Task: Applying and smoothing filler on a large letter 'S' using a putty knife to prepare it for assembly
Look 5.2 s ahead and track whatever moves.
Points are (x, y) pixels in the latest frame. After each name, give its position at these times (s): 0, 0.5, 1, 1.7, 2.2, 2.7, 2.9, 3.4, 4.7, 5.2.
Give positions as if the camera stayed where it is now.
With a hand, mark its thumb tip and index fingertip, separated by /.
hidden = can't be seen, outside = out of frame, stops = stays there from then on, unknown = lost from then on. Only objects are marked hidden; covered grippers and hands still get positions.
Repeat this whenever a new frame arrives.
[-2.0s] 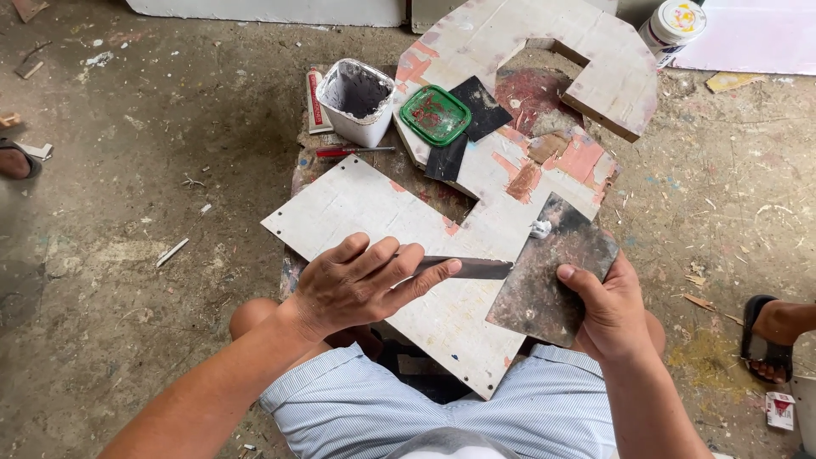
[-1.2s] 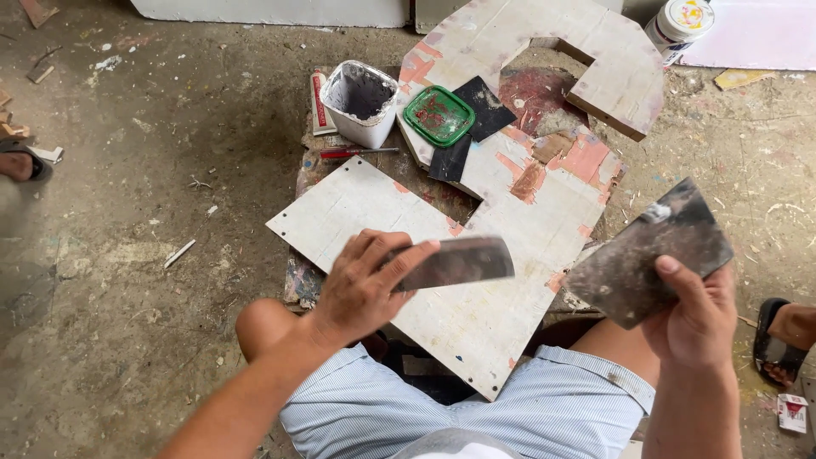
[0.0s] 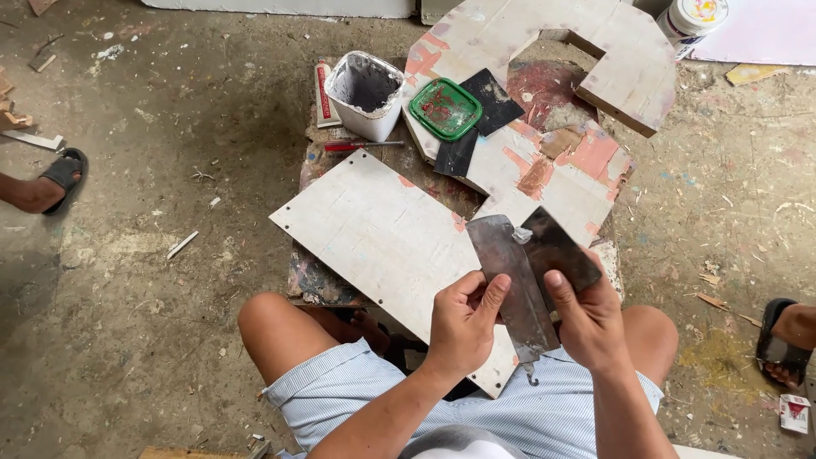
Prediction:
long narrow metal blade with hooked end: (514, 288) (461, 274) (508, 318) (520, 318) (558, 340) (493, 289) (499, 274) (441, 240) (401, 215) (404, 217)
wide rectangular metal scraper: (558, 259) (557, 272) (546, 226) (594, 234) (617, 231) (600, 235) (596, 239) (526, 319) (450, 106) (455, 101)
left hand: (505, 280)/(482, 314) (452, 250)/(467, 268) (511, 285)/(506, 328) (513, 292)/(529, 321) (555, 311)/(551, 350) (488, 271)/(487, 282) (498, 271)/(486, 281) (431, 221)/(426, 239) (398, 205)/(394, 200) (400, 207)/(394, 202)
right hand: (557, 278)/(558, 253) (587, 256)/(576, 250) (567, 190)/(558, 206) (623, 206)/(572, 216) (600, 215)/(576, 222) (636, 221)/(632, 223) (642, 246)/(619, 234) (530, 293)/(520, 316) (463, 113)/(440, 103) (468, 106)/(442, 99)

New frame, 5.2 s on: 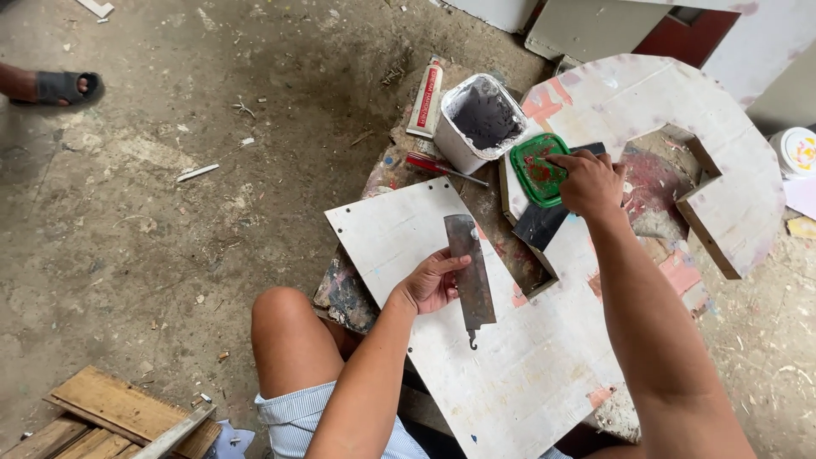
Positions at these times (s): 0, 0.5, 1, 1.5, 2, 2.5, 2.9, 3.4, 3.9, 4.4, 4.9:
long narrow metal blade with hooked end: (471, 273) (469, 275) (471, 270) (481, 314) (528, 387) (515, 377) (522, 371) (524, 380) (521, 405) (509, 404) (510, 399)
wide rectangular metal scraper: (561, 166) (557, 168) (588, 195) (557, 337) (572, 408) (635, 423) (598, 425) (568, 408) (589, 402) (590, 395) (561, 396)
left hand: (470, 261)/(466, 253) (468, 262)/(465, 254) (466, 254)/(463, 253) (481, 282)/(483, 287) (537, 366)/(526, 371) (498, 347)/(496, 356) (505, 377)/(505, 357) (514, 391)/(512, 365) (513, 381)/(510, 375) (517, 409)/(520, 378) (512, 406)/(514, 381)
right hand: (574, 178)/(547, 156) (572, 179)/(546, 159) (577, 196)/(563, 174) (561, 340)/(568, 306) (564, 399)/(557, 359) (659, 418)/(647, 377) (592, 443)/(593, 402) (558, 441)/(557, 405) (586, 443)/(573, 402) (576, 424)/(562, 386) (554, 420)/(534, 381)

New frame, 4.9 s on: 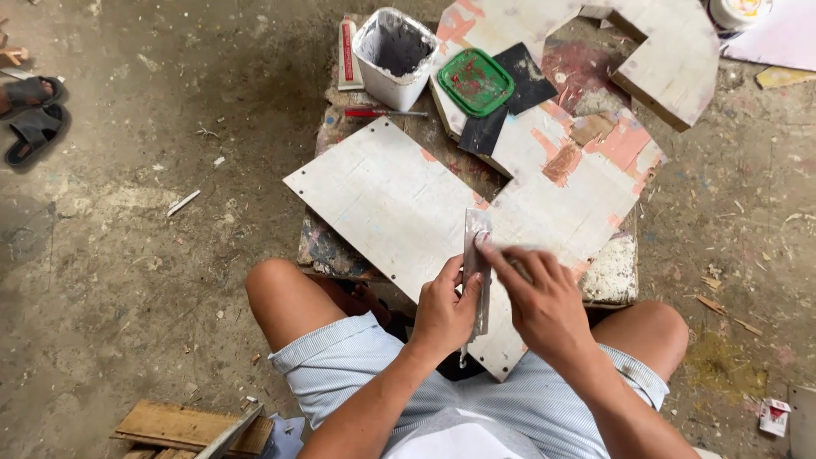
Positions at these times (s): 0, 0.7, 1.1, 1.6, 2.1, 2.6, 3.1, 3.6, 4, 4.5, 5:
long narrow metal blade with hooked end: (477, 273) (481, 270) (484, 281) (486, 285) (470, 253) (504, 251) (521, 271) (506, 286) (518, 266) (502, 245) (504, 241)
wide rectangular metal scraper: (514, 251) (520, 243) (543, 248) (551, 241) (598, 250) (549, 267) (565, 272) (638, 246) (581, 256) (587, 246) (558, 244)
left hand: (479, 276)/(478, 258) (482, 281)/(482, 265) (491, 276)/(495, 262) (490, 277)/(492, 268) (473, 255)/(476, 245) (512, 261)/(515, 242) (532, 281)/(541, 258) (513, 270)/(521, 274) (511, 246)/(513, 271) (483, 240)/(493, 249) (504, 254)/(501, 246)
right hand: (514, 274)/(487, 246) (521, 274)/(494, 245) (542, 283)/(512, 258) (550, 274)/(518, 253) (604, 263)/(591, 239) (565, 253)/(570, 247) (570, 253)/(576, 258) (656, 240)/(660, 221) (596, 253)/(570, 259) (572, 260)/(568, 221) (548, 266)/(524, 229)

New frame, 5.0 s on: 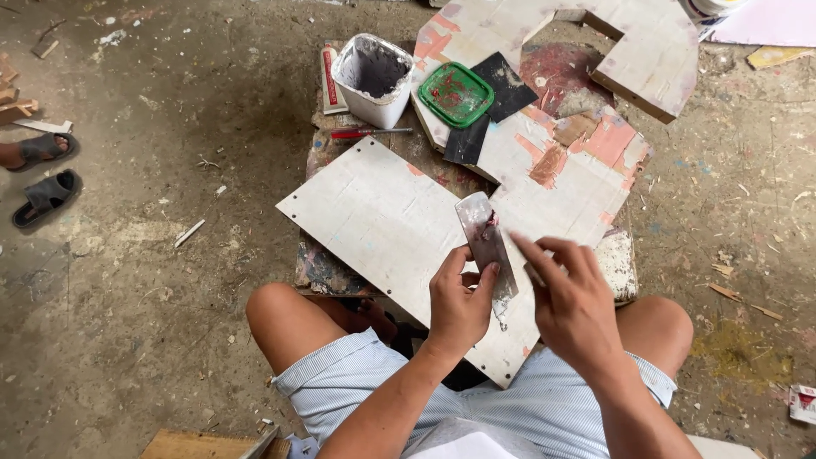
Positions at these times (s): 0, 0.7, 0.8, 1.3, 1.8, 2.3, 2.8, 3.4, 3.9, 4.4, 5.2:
long narrow metal blade with hooked end: (487, 251) (477, 249) (483, 247) (474, 236) (467, 228) (460, 230) (489, 256) (482, 262) (447, 248) (457, 274) (487, 241)
wide rectangular metal scraper: (535, 251) (510, 257) (521, 241) (515, 216) (510, 228) (493, 231) (539, 202) (550, 205) (586, 220) (513, 238) (534, 225)
left hand: (489, 264)/(485, 256) (484, 264)/(482, 256) (484, 264)/(482, 251) (481, 250)/(479, 239) (473, 241)/(472, 233) (470, 243)/(467, 230) (488, 261)/(490, 240) (480, 263)/(481, 245) (448, 230)/(479, 212) (467, 244)/(490, 240) (482, 241)/(478, 239)
right hand: (529, 274)/(501, 240) (517, 277)/(492, 239) (518, 269)/(498, 234) (515, 256)/(496, 218) (504, 252)/(482, 214) (514, 257)/(477, 222) (540, 233)/(512, 220) (549, 236)/(515, 225) (621, 207)/(613, 189) (537, 205)/(536, 202) (545, 217)/(526, 196)

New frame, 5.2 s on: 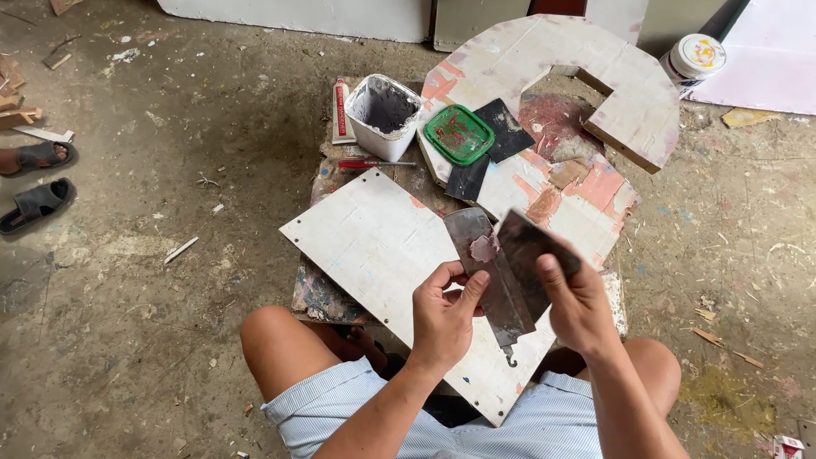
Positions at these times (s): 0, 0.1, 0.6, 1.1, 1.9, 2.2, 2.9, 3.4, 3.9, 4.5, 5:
long narrow metal blade with hooked end: (490, 277) (489, 275) (459, 277) (472, 271) (507, 276) (514, 290) (485, 300) (475, 275) (489, 287) (494, 275) (478, 270)
wide rectangular metal scraper: (534, 264) (525, 275) (531, 313) (549, 320) (551, 291) (555, 291) (609, 254) (570, 275) (582, 227) (565, 238) (531, 290)
left hand: (485, 277)/(481, 274) (482, 275)/(479, 273) (456, 277)/(455, 280) (461, 264)/(463, 262) (510, 289)/(509, 258) (511, 302)/(514, 269) (492, 302)/(530, 290) (464, 268)/(476, 253) (470, 286)/(479, 271) (480, 272)/(473, 272) (469, 270)/(464, 272)
right hand: (545, 257)/(528, 236) (528, 270)/(505, 248) (539, 284)/(530, 299) (548, 274)/(538, 296) (555, 267)/(566, 267) (558, 266)/(569, 269) (634, 237)/(639, 225) (583, 260)/(590, 260) (599, 220)/(610, 215) (584, 244)/(583, 237) (533, 270)/(515, 276)

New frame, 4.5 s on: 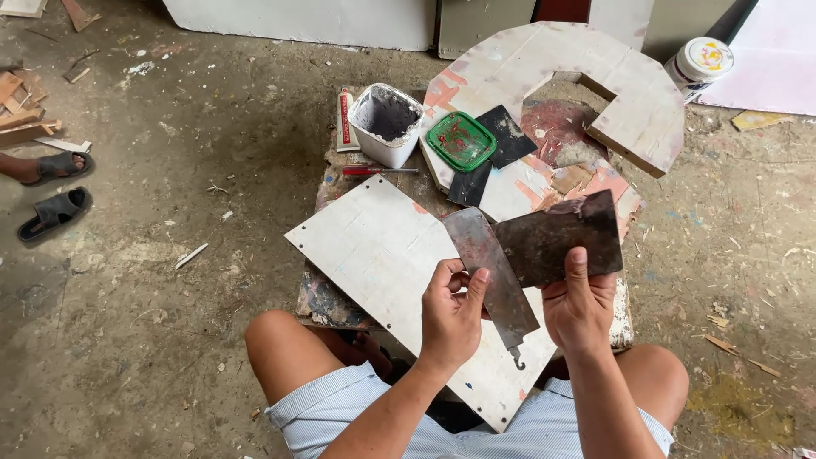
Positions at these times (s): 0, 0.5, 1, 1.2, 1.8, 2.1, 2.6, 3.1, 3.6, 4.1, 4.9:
long narrow metal blade with hooked end: (491, 278) (475, 273) (474, 264) (472, 264) (465, 264) (466, 266) (462, 264) (459, 265) (458, 263) (492, 309) (469, 275)
wide rectangular metal scraper: (561, 241) (528, 293) (491, 267) (491, 270) (483, 272) (501, 274) (495, 270) (486, 271) (487, 269) (545, 252) (604, 276)
left hand: (477, 276)/(470, 275) (466, 273)/(462, 276) (474, 274)/(464, 280) (474, 274)/(464, 281) (470, 276)/(459, 283) (470, 278)/(461, 282) (468, 276)/(457, 279) (463, 276)/(453, 281) (465, 278)/(456, 279) (481, 292)/(477, 292) (460, 277)/(460, 265)
right hand: (580, 247)/(578, 240) (529, 273)/(512, 279) (505, 289)/(487, 251) (502, 293)/(483, 254) (495, 300)/(473, 261) (500, 293)/(482, 255) (495, 292)/(479, 254) (493, 294)/(475, 256) (502, 298)/(473, 267) (562, 285)/(516, 270) (617, 281)/(613, 263)

